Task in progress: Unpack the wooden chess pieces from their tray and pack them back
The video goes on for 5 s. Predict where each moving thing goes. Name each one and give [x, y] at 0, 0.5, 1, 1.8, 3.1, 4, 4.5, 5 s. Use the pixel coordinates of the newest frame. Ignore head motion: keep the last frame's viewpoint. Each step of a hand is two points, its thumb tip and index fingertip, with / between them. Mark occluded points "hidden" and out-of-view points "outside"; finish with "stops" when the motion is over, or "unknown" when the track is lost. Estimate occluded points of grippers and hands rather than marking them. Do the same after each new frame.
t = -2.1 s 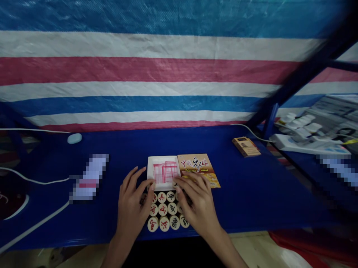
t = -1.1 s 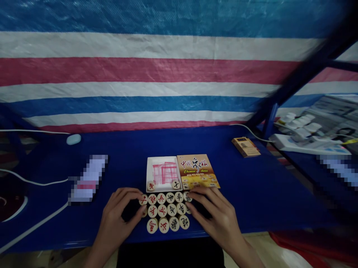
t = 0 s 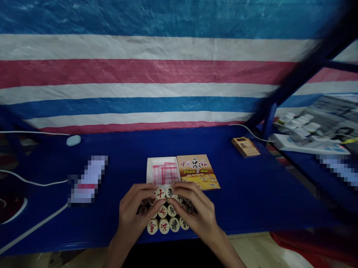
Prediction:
round wooden piece, red advisor character: [160, 194] [156, 183] [160, 186] stops
round wooden piece, black elephant character: [169, 192] [170, 183] [167, 186] stops
round wooden piece, red advisor character: hidden hidden hidden hidden [138, 221] [163, 196] [161, 193] [160, 193]
round wooden piece, black horse character: hidden hidden hidden hidden [194, 214] [174, 194] [172, 196] [170, 191]
left hand: [159, 201]/[155, 199] [154, 188]/[156, 181] [154, 188]/[159, 180] [149, 187]/[157, 182] [135, 225]/[139, 223] [162, 202]/[164, 191] [160, 200]/[163, 188] [159, 199]/[159, 190]
right hand: [175, 202]/[173, 194] [174, 190]/[171, 184] [178, 189]/[168, 182] [180, 190]/[169, 179] [199, 223]/[194, 216] [174, 202]/[172, 190] [170, 206]/[172, 191] [173, 199]/[171, 187]

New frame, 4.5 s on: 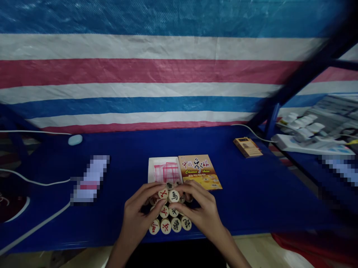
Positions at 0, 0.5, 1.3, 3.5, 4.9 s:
round wooden piece, red advisor character: [163, 194] [162, 193] [151, 174] [153, 179] [153, 179]
round wooden piece, black horse character: [174, 196] [172, 192] [177, 174] [177, 177] [177, 177]
round wooden piece, red horse character: [146, 200] [146, 200] [146, 200] [146, 200] [156, 192]
round wooden piece, black horse character: [189, 197] [189, 197] [189, 197] [189, 197] [171, 195]
left hand: [162, 200]/[165, 188] [161, 199]/[161, 190] [150, 180]/[152, 174] [139, 196]/[143, 190] [154, 198]/[156, 188]
right hand: [172, 206]/[175, 191] [175, 199]/[173, 187] [180, 179]/[180, 171] [216, 234]/[200, 223] [174, 202]/[172, 188]

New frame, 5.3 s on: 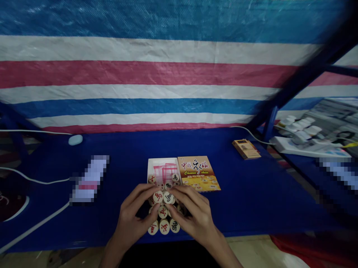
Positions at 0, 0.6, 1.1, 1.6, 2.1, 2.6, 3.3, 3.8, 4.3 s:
round wooden piece, red horse character: [158, 197] [158, 196] [157, 193] [159, 175] [160, 178] stops
round wooden piece, black horse character: [168, 197] [169, 196] [169, 193] [167, 176] stops
round wooden piece, red elephant character: [153, 228] [153, 228] [153, 228] [153, 228] [153, 228] [153, 228] [148, 229] [162, 192] [162, 193]
round wooden piece, black cannon character: [185, 224] [185, 224] [185, 224] [185, 224] [185, 224] [185, 224] [188, 225] [172, 192] [171, 193]
left hand: [155, 203]/[161, 190] [157, 203]/[161, 190] [155, 197]/[156, 186] [158, 180]/[161, 171] [154, 180]/[160, 174] [140, 230]/[143, 223] [142, 234]/[147, 231] [160, 197]/[157, 197] [159, 200]/[157, 201]
right hand: [172, 205]/[168, 190] [173, 204]/[170, 190] [174, 200]/[169, 186] [170, 181]/[165, 171] [177, 181]/[168, 173] [196, 235]/[192, 225] [194, 233]/[191, 228] [176, 199]/[175, 189] [176, 202]/[172, 192]

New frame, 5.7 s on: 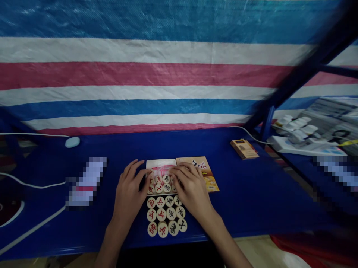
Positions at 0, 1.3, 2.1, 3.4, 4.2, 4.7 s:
round wooden piece, red soldier character: [151, 215] [150, 208] [160, 196] [158, 172] stops
round wooden piece, black soldier character: [181, 213] [181, 207] [169, 196] [165, 172] stops
left hand: [149, 176]/[151, 171] [147, 215]/[148, 207] [158, 204]/[157, 199] [154, 175]/[157, 170] [147, 208]/[152, 202] [148, 206]/[149, 198]
right hand: [175, 176]/[169, 172] [185, 215]/[182, 207] [173, 203]/[172, 194] [171, 173]/[164, 168] [185, 208]/[178, 201] [184, 205]/[180, 193]

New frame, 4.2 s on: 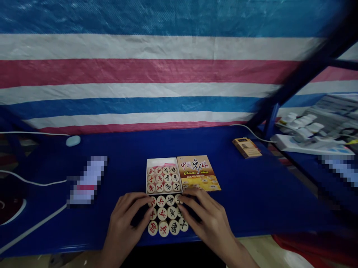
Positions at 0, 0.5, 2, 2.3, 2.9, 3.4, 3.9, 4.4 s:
round wooden piece, red character: [152, 201] [150, 199] [158, 181] [153, 163] hidden hidden hidden [151, 164]
round wooden piece, black character: [178, 199] [179, 197] [173, 180] [173, 161] hidden hidden hidden [172, 163]
left hand: [148, 207]/[152, 201] [148, 205]/[150, 197] [154, 189]/[154, 181] [153, 169]/[156, 164] [153, 167]/[155, 166] [152, 169]/[156, 165] [151, 169]/[156, 164] [147, 218]/[153, 216]
right hand: [186, 207]/[179, 200] [185, 204]/[181, 192] [177, 186]/[173, 175] [175, 166]/[171, 163] [173, 165]/[172, 165] [172, 168]/[167, 165] [174, 169]/[167, 162] [186, 230]/[180, 224]

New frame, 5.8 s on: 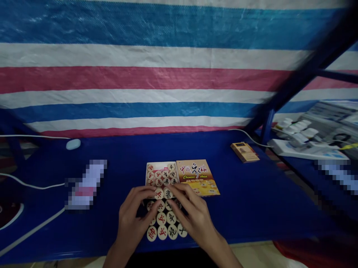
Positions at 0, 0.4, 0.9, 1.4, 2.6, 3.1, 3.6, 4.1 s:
round wooden piece, red soldier character: [159, 194] [159, 197] [159, 199] [159, 201] [158, 200] [157, 165] [158, 165] hidden
round wooden piece, black elephant character: [168, 193] [169, 197] [168, 199] [169, 201] [168, 201] [164, 165] [164, 165] hidden
left hand: [156, 202]/[156, 196] [158, 204]/[157, 198] [157, 206]/[153, 210] [157, 207]/[153, 211] [158, 207]/[154, 211] [157, 168]/[159, 161] [157, 170]/[160, 162] [154, 169]/[157, 168]
right hand: [174, 202]/[168, 186] [171, 205]/[170, 192] [173, 208]/[172, 195] [173, 209]/[175, 207] [173, 209]/[176, 207] [165, 169]/[163, 164] [166, 168]/[166, 164] [166, 168]/[166, 169]

